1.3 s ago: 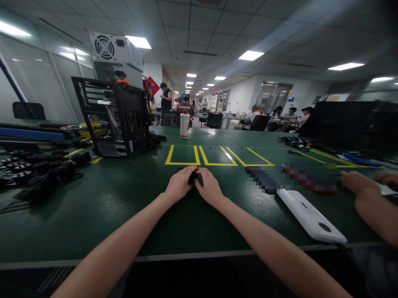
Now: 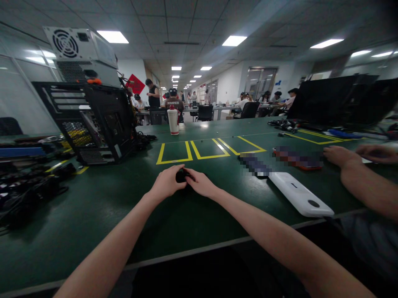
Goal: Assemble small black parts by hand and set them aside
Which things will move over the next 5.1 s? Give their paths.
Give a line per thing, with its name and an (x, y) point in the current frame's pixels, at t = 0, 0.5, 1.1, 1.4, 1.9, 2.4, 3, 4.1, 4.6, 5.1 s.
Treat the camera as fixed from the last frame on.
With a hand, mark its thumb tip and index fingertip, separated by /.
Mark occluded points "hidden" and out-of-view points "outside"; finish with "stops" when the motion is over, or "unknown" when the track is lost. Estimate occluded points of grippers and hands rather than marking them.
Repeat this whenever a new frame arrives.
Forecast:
small black rounded plastic part: (181, 175) (179, 179) (184, 178) (183, 178) (185, 178) (187, 178) (190, 195) hidden hidden (44, 234)
left hand: (185, 183)/(185, 166) (189, 186)/(184, 167) (183, 176)/(186, 161) (181, 174)/(185, 165) (192, 182)/(190, 167) (192, 187)/(188, 165) (192, 203)/(195, 188) unknown
right hand: (187, 178)/(181, 169) (182, 179)/(179, 172) (180, 184)/(178, 174) (181, 185)/(179, 175) (183, 185)/(183, 172) (187, 197)/(187, 166) (202, 199)/(196, 186) (151, 249)/(150, 223) (248, 198)/(267, 212) (247, 198)/(264, 214)

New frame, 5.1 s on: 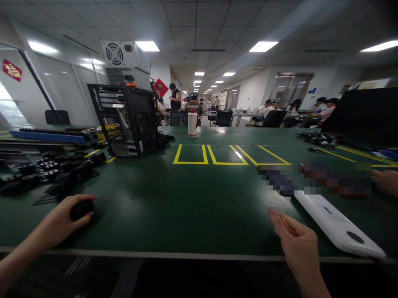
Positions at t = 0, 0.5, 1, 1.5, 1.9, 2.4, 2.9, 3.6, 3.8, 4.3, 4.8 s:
small black rounded plastic part: (81, 209) (206, 178) (204, 177) (200, 176) (200, 177) (200, 178) (200, 178) (199, 179) (199, 178) (199, 180) (195, 179)
left hand: (103, 208)/(105, 198) (207, 187)/(209, 171) (209, 187)/(204, 164) (206, 185)/(202, 167) (205, 186)/(204, 167) (204, 188)/(205, 169) (203, 188)/(205, 170) (204, 188)/(205, 171) (204, 188)/(204, 171) (203, 190)/(204, 172) (199, 190)/(199, 172)
right hand: (269, 213)/(288, 235) (208, 186)/(209, 177) (205, 182)/(202, 171) (205, 181)/(204, 169) (205, 178)/(203, 172) (207, 184)/(205, 173) (206, 183)/(205, 173) (206, 182)/(204, 174) (205, 178)/(204, 173) (205, 179)/(205, 175) (200, 184)/(200, 176)

